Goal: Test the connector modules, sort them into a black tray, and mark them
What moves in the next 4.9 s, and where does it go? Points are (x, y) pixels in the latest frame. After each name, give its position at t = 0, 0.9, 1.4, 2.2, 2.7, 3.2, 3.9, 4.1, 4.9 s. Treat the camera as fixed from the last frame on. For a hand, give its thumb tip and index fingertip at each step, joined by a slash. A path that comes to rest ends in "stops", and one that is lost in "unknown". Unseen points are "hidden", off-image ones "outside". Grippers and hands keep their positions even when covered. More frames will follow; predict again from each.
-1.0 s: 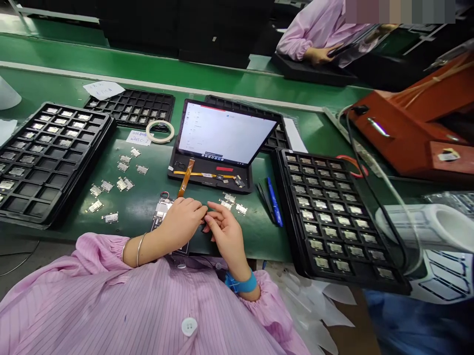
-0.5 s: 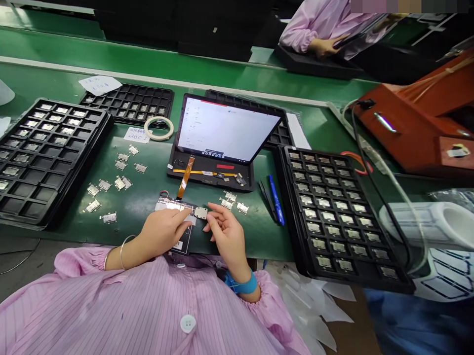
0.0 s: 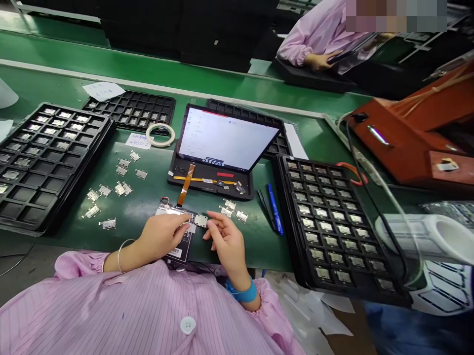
silver connector module: (201, 220) (200, 221) (199, 220) (199, 222) (211, 238) (209, 211) stops
silver connector module: (119, 189) (119, 189) (119, 189) (119, 189) (119, 189) (119, 189) (122, 189) (173, 223) (190, 242)
small black memory card: hidden hidden hidden hidden (215, 239) (227, 224) (206, 228) (199, 230) (195, 243)
left hand: (185, 225)/(189, 218) (185, 224)/(189, 218) (185, 224)/(187, 217) (188, 231)/(190, 220) (206, 237)/(211, 239) (205, 209)/(204, 199) (138, 197)/(129, 184) (175, 221)/(175, 216) (192, 239)/(196, 236)
right hand: (208, 222)/(206, 214) (208, 222)/(207, 215) (204, 230)/(198, 224) (204, 228)/(198, 223) (218, 240)/(215, 248) (232, 230)/(232, 231) (210, 228)/(212, 236) (204, 231)/(207, 239) (195, 238)/(199, 244)

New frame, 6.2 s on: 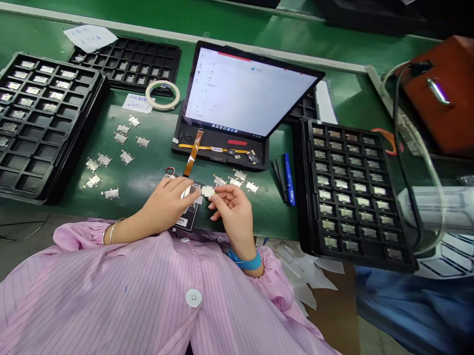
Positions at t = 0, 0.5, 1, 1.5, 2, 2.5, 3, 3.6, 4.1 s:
silver connector module: (208, 191) (212, 192) (210, 193) (208, 193) (209, 194) (209, 192) (207, 192) (203, 191) (214, 201)
left hand: (187, 198)/(199, 193) (209, 194)/(210, 192) (207, 193)/(208, 192) (204, 192)/(207, 193) (206, 191)/(208, 192) (206, 194)/(208, 193) (196, 201)/(198, 190) (192, 201)/(196, 190) (206, 202)/(208, 200)
right hand: (212, 194)/(217, 191) (217, 192)/(221, 183) (213, 193)/(218, 182) (200, 221)/(195, 202) (198, 220)/(201, 194) (212, 204)/(208, 198) (215, 197)/(213, 188) (207, 198)/(203, 189) (206, 207)/(205, 201)

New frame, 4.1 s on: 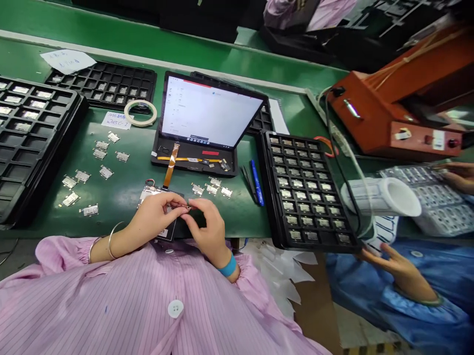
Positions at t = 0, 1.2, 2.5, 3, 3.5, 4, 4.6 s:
silver connector module: (187, 206) (203, 196) stops
silver connector module: (90, 210) hidden (172, 218) (171, 216) (177, 220) (189, 200) (187, 201)
small black memory card: hidden (202, 202) (185, 218) (185, 221) (184, 221) hidden hidden
left hand: (185, 209)/(187, 207) (136, 193)/(140, 186) (169, 225)/(167, 228) (170, 223)/(163, 218) (176, 224)/(175, 219) (173, 211)/(177, 201) (173, 211)/(177, 201)
right hand: (186, 214)/(184, 208) (204, 203)/(203, 206) (187, 216)/(191, 225) (187, 219)/(191, 228) (184, 219)/(189, 229) (193, 200)/(198, 208) (192, 200)/(198, 208)

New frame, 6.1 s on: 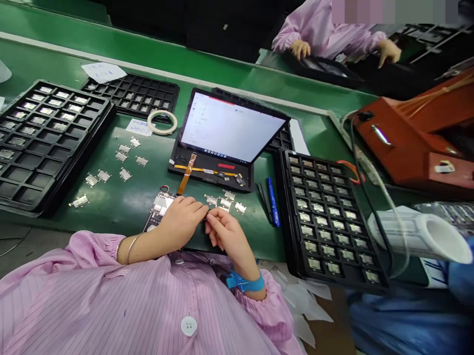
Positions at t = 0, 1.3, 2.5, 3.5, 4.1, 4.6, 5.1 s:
silver connector module: hidden hidden (198, 210) (196, 208) (197, 209) (196, 212) (200, 229)
left hand: (203, 215)/(206, 213) (202, 216)/(208, 205) (184, 219)/(186, 205) (184, 219)/(185, 205) (184, 219)/(187, 206) (184, 219)/(186, 206) (194, 226)/(198, 228)
right hand: (205, 214)/(208, 221) (203, 212)/(203, 219) (205, 218)/(192, 211) (208, 217)/(191, 212) (203, 218)/(191, 212) (199, 217)/(197, 208) (199, 230)/(198, 230)

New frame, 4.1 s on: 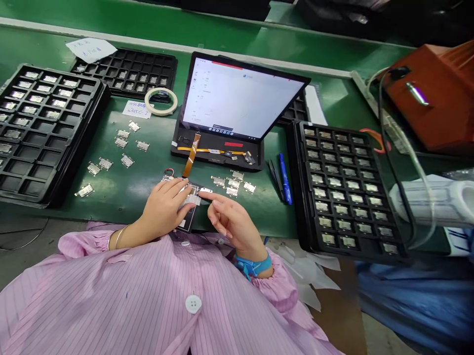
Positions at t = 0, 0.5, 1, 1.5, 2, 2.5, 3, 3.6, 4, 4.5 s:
silver connector module: (205, 191) (205, 195) (209, 211) (219, 208) (229, 200) (226, 196) (224, 195) (230, 193) stops
silver connector module: (127, 161) (127, 161) (127, 161) (127, 161) (127, 161) (127, 161) (130, 162) (179, 186) (196, 205) (195, 208)
small black memory card: hidden hidden hidden (224, 210) (234, 204) (232, 199) (223, 201) (209, 204) (206, 209) (205, 212)
left hand: (192, 202)/(194, 189) (192, 202)/(193, 189) (204, 208)/(207, 210) (201, 204)/(205, 203) (198, 197)/(202, 198) (166, 174)/(168, 161) (130, 168)/(126, 161) (180, 189)/(179, 184) (199, 205)/(194, 201) (197, 206)/(196, 202)
right hand: (212, 200)/(199, 195) (207, 200)/(205, 191) (208, 212)/(208, 213) (222, 212)/(224, 219) (236, 203)/(231, 208) (235, 200)/(230, 199) (227, 200)/(224, 202) (213, 204)/(210, 210) (212, 209)/(213, 218) (209, 211)/(211, 219)

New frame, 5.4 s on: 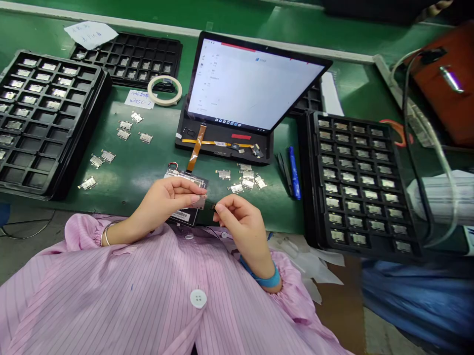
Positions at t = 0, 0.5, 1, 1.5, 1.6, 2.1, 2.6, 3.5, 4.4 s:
silver connector module: (200, 201) (203, 206) (213, 189) (212, 186) (212, 187) (211, 187) (217, 190) (212, 187) (212, 187)
left hand: (201, 198)/(201, 192) (205, 204)/(206, 197) (193, 191)/(199, 183) (193, 194)/(200, 186) (193, 194)/(200, 185) (190, 194)/(202, 187) (209, 193)/(216, 183) (202, 195)/(204, 183) (195, 197)/(201, 185)
right hand: (215, 204)/(219, 214) (208, 207)/(209, 216) (219, 188)/(221, 197) (217, 186)/(221, 195) (217, 186)/(220, 195) (216, 185)/(218, 194) (220, 187)/(217, 193) (218, 187)/(213, 190) (218, 189)/(213, 187)

